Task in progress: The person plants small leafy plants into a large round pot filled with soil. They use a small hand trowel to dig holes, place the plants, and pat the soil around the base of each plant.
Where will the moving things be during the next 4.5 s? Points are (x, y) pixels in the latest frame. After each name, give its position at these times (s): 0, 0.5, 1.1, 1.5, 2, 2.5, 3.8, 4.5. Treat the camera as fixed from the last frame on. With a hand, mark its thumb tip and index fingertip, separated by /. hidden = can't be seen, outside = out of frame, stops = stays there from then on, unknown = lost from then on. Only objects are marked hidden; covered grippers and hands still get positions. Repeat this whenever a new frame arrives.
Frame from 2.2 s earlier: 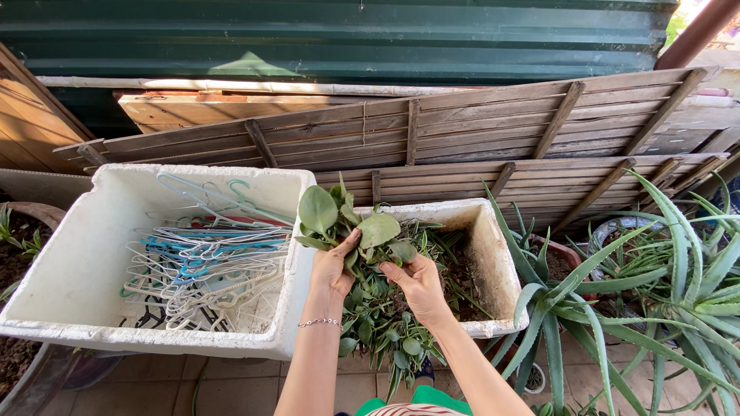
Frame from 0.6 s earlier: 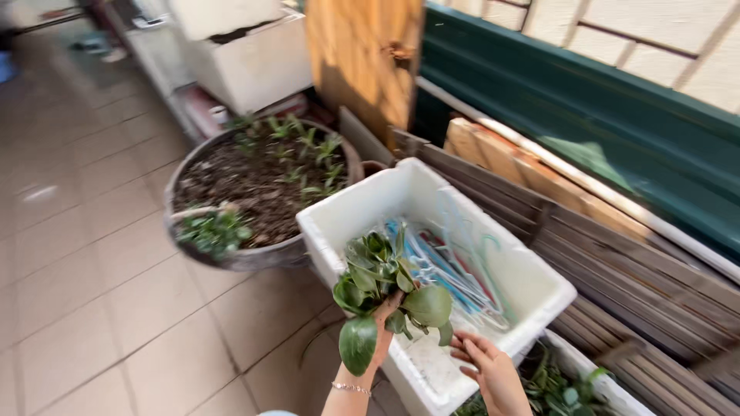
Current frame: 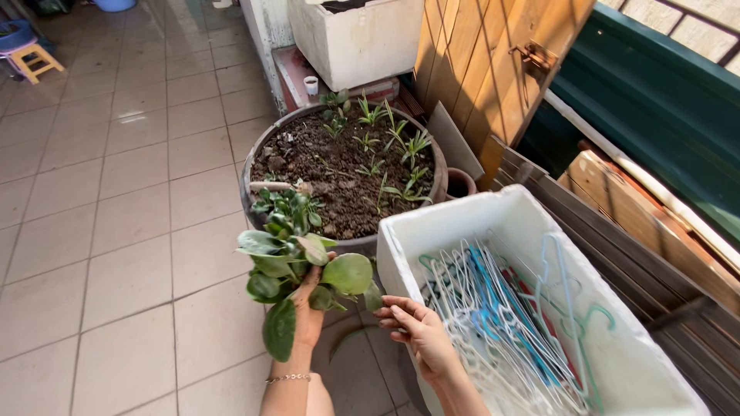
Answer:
round-leaved plant cutting: (295, 275) (194, 173) (196, 121) (242, 102) (281, 119) (315, 132) (343, 153) (345, 177)
wooden-handled hand trowel: (283, 186) (283, 186) (283, 186) (283, 186) (283, 186) (283, 186) (347, 199) (345, 198)
crumpled gray plastic scrap: (287, 139) (287, 139) (287, 139) (287, 139) (287, 139) (323, 159) (427, 235) (427, 235)
left hand: (318, 270)/(316, 251) (207, 170)/(216, 164) (206, 120)/(214, 118) (246, 105)/(252, 103) (279, 123)/(287, 126) (314, 137)/(320, 142) (338, 162)/(343, 166) (336, 174)/(347, 181)
right hand: (396, 308)/(384, 301) (285, 184)/(275, 202) (266, 176)/(265, 176) (289, 160)/(304, 166) (303, 139)/(319, 149) (321, 166)/(327, 165) (338, 200)/(346, 209) (323, 190)/(324, 202)

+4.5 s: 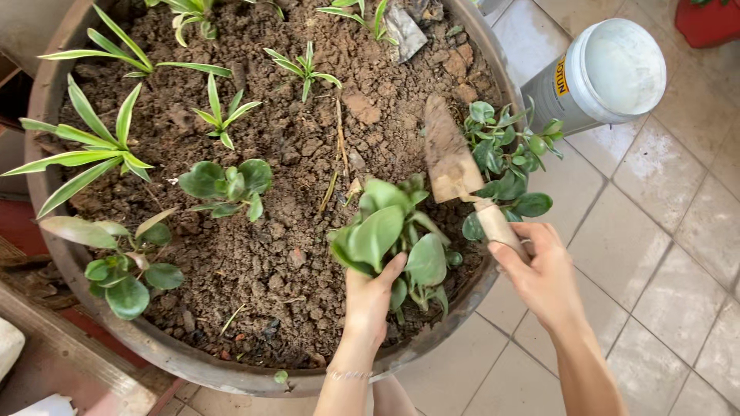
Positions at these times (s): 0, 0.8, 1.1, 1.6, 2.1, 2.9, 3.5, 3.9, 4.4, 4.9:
round-leaved plant cutting: (387, 240) (376, 201) (260, 301) (230, 362) outside outside outside outside outside outside
wooden-handled hand trowel: (467, 194) (510, 211) (408, 284) (332, 302) (255, 370) (246, 381) (229, 391) (259, 387) (207, 393) (192, 415)
left hand: (404, 257)/(387, 234) (391, 232)/(385, 219) (282, 331)/(275, 313) (246, 381)/(240, 364) outside outside outside outside outside outside
right hand: (494, 243)/(508, 230) (543, 275)/(547, 254) (467, 334)/(462, 300) (365, 285)/(367, 264) (255, 363)/(268, 364) (250, 411)/(262, 409) outside outside/(276, 413) outside outside

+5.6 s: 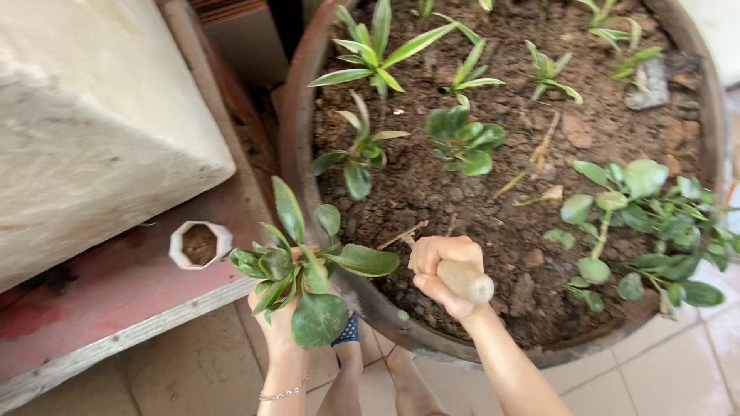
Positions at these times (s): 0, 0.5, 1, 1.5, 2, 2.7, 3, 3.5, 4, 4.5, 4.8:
round-leaved plant cutting: (303, 268) (381, 245) (398, 241) (400, 247) (392, 251) (396, 244) (398, 246) (396, 241) (394, 243) (404, 251) (406, 254)
wooden-handled hand trowel: (425, 252) (465, 274) (476, 279) (432, 302) (451, 313) (470, 324) (453, 323) (458, 331) (448, 309) (475, 255) (467, 273)
left hand: (306, 271)/(303, 254) (381, 257)/(376, 248) (383, 265)/(379, 254) (371, 277)/(371, 261) (367, 275)/(366, 261) (369, 272)/(366, 261) (367, 273)/(366, 264) (365, 269)/(362, 257) (362, 270)/(360, 259) (372, 278)/(373, 255) (376, 281)/(377, 260)
right hand: (414, 278)/(431, 278) (484, 316)/(495, 324) (480, 323)/(478, 322) (437, 364)/(448, 313) (449, 366)/(459, 331) (468, 388)/(465, 364) (447, 362)/(427, 353) (450, 388)/(453, 355) (447, 367)/(454, 320) (471, 302)/(463, 305) (462, 319)/(453, 314)

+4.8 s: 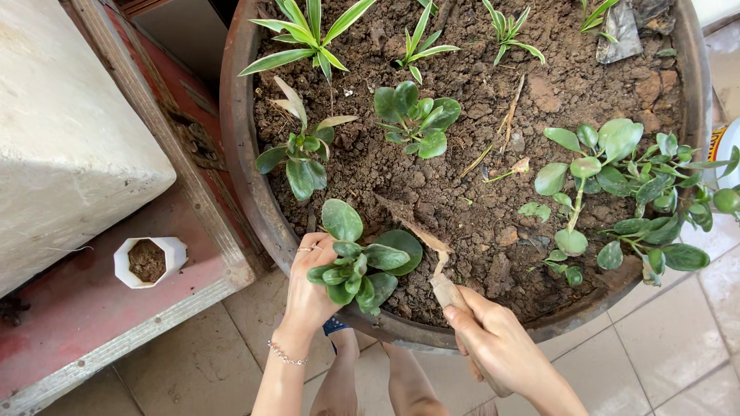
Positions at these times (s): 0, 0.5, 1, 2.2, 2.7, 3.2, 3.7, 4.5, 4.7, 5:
round-leaved plant cutting: (361, 259) (363, 254) (363, 241) (353, 244) (354, 237) stops
wooden-handled hand trowel: (441, 268) (492, 251) (502, 241) stops
left hand: (354, 273)/(351, 252) (354, 272)/(343, 231) (353, 250)/(347, 236) (327, 276)/(344, 226) (346, 224)/(327, 178) (349, 254)/(355, 207) (359, 268)/(360, 236) (348, 265)/(347, 200) (346, 257)/(357, 213) (343, 246)/(338, 204)
right hand: (447, 308)/(440, 300) (481, 298)/(505, 258) (390, 296)/(407, 263) (369, 241)/(398, 191) (431, 198)/(415, 167) (429, 186)/(392, 173) (376, 189)/(342, 201) (486, 200)/(471, 180) (439, 286)/(435, 263) (411, 282)/(400, 241)

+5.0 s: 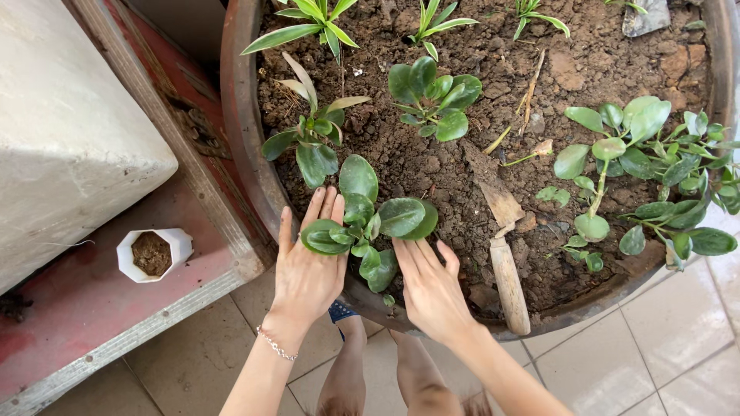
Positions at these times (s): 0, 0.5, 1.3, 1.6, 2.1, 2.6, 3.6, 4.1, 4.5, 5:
long-stemmed leafy cutting: (606, 163) (606, 163) (606, 163) (606, 163) (606, 163) (606, 163) (558, 201) (437, 220) (550, 175) (410, 215)
wooden-handled hand trowel: (499, 235) (499, 235) (499, 235) (499, 235) (499, 235) (499, 235) (499, 235) (499, 235) (499, 235) (518, 260)
left hand: (342, 244)/(337, 199) (348, 245)/(342, 210) (340, 278)/(342, 230) (344, 290)/(341, 238) (573, 328)/(535, 270) (600, 280)/(578, 234) (679, 279)/(638, 247) (537, 278)/(497, 255) (677, 373)/(615, 271) (475, 249)/(468, 230)
right hand: (412, 281)/(400, 238) (400, 273)/(386, 237) (407, 318)/(392, 254) (407, 329)/(394, 263) (554, 300)/(517, 273) (679, 231)/(663, 222) (652, 332)/(643, 285) (564, 333)/(549, 286) (619, 303)/(599, 282) (577, 275)/(549, 257)

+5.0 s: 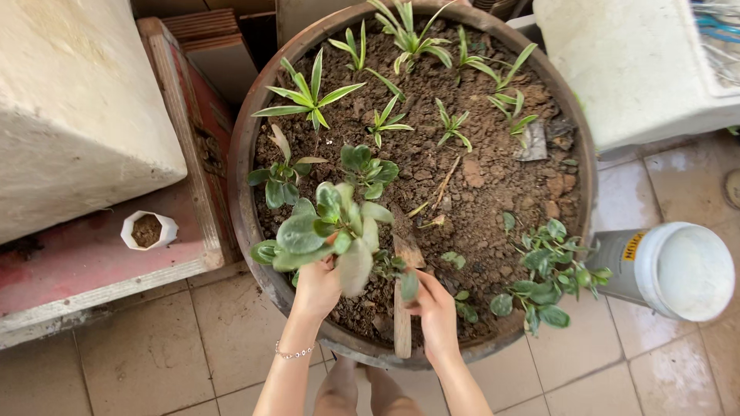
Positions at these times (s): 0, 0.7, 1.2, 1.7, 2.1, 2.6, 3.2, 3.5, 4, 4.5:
long-stemmed leafy cutting: (333, 231) (315, 309) (325, 302) (328, 300) (328, 303) (338, 291) (317, 298) (368, 254) (376, 236) (371, 233)
wooden-handled hand trowel: (404, 281) (444, 260) (464, 199) (449, 221) (430, 224) (420, 222) (405, 222) (437, 257) (440, 266) (437, 269)
left hand: (356, 256)/(357, 245) (322, 306)/(317, 305) (332, 300)/(326, 299) (332, 297)/(327, 295) (332, 293)/(327, 290) (341, 282)/(335, 277) (328, 288)/(320, 282) (370, 253)/(363, 245) (380, 238)/(382, 237) (377, 237)/(379, 235)
right hand: (419, 289)/(410, 276) (465, 302)/(460, 276) (461, 190)/(467, 201) (444, 221)/(449, 227) (420, 229)/(423, 235) (409, 228)/(410, 233) (389, 226)/(394, 230) (434, 264)/(436, 270) (442, 269)/(443, 274) (450, 278)/(445, 268)

